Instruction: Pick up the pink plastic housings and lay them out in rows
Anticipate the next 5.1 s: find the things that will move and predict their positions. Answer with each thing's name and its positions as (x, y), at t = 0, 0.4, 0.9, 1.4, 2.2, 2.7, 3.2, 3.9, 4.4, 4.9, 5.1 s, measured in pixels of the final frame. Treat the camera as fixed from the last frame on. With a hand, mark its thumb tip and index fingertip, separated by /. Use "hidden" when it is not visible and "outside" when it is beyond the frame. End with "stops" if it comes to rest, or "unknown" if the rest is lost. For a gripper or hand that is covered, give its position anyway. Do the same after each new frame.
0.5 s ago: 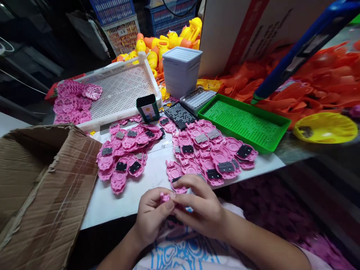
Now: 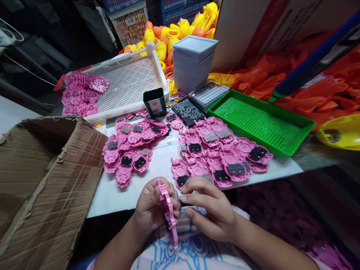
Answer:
pink plastic housing with black insert: (168, 212) (177, 211) (174, 198) (161, 187) (163, 182) (169, 187) (166, 186) stops
pink plastic housing with black insert: (174, 121) (174, 121) (174, 121) (174, 121) (174, 121) (174, 121) (171, 119) (162, 140) (155, 142) (153, 139) (151, 137)
left hand: (159, 189)/(171, 195) (174, 189)/(180, 197) (170, 176)/(177, 182) (161, 160)/(166, 148) (164, 161)/(164, 155) (166, 167)/(167, 162) (164, 167)/(164, 157) (137, 123)/(167, 127) (138, 133)/(151, 128) (135, 132)/(144, 135) (134, 132)/(141, 136)
right hand: (190, 209)/(181, 203) (197, 201)/(188, 197) (189, 200)/(183, 191) (194, 189)/(186, 182) (195, 183)/(188, 172) (205, 157)/(197, 152) (169, 115)/(170, 117) (152, 130)/(145, 130) (179, 94)/(181, 94) (178, 103)/(179, 99) (178, 103)/(179, 99)

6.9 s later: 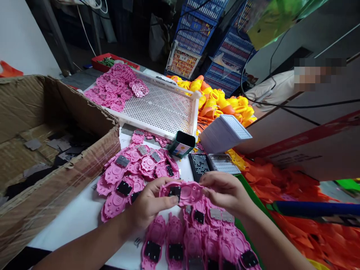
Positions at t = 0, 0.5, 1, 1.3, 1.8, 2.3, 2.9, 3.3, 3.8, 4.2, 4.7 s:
pink plastic housing with black insert: (182, 194) (178, 193) (180, 201) (180, 202) (173, 191) (176, 195) (174, 191) (173, 190) (170, 210) (168, 204) (163, 215)
left hand: (180, 198)/(180, 187) (182, 210)/(183, 190) (185, 218)/(183, 198) (183, 221)/(183, 201) (184, 203)/(174, 179) (185, 209)/(178, 189) (181, 204)/(178, 188) (181, 196)/(176, 193) (168, 183)/(160, 202) (176, 189)/(169, 199) (169, 190)/(168, 199)
right hand: (200, 188)/(202, 193) (175, 170)/(171, 172) (147, 144)/(148, 141) (143, 143)/(146, 141) (178, 168)/(175, 164) (180, 180)/(176, 178) (176, 180)/(173, 179) (177, 180)/(175, 180) (175, 194)/(173, 188) (176, 193)/(170, 191) (180, 210)/(174, 198)

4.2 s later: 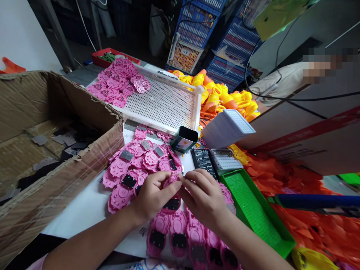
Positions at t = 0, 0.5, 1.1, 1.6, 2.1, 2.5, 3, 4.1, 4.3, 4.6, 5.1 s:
pink plastic housing with black insert: (173, 195) (168, 205) (172, 202) (184, 196) (184, 204) (205, 164) (192, 161) (190, 164) stops
pink plastic housing with grey insert: hidden hidden hidden (246, 251) (246, 251) (246, 251) (246, 251) (180, 185) (183, 202) (180, 199) (180, 201)
left hand: (180, 181)/(173, 190) (174, 182)/(173, 190) (175, 207)/(182, 199) (176, 198)/(184, 192) (174, 190)/(175, 197) (177, 181)/(182, 178) (181, 186)/(185, 181) (176, 175)/(195, 191) (180, 180)/(196, 184) (180, 179)/(193, 179) (180, 182)/(193, 182)
right hand: (180, 184)/(175, 183) (185, 200)/(179, 188) (177, 219)/(175, 193) (188, 200)/(186, 189) (188, 196)/(185, 191) (205, 157)/(203, 152) (195, 153)/(193, 152) (205, 189)/(193, 187) (205, 158)/(198, 159) (205, 142)/(204, 144) (199, 143)/(202, 144)

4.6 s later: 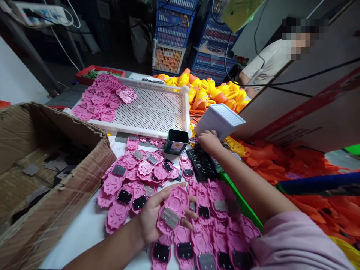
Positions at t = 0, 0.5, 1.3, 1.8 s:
pink plastic housing with grey insert: (173, 211) (173, 212) hidden outside
left hand: (172, 188)/(186, 185) (173, 191)/(187, 189) outside/(217, 248) outside
right hand: (199, 142)/(198, 144) (193, 143)/(196, 143) outside outside

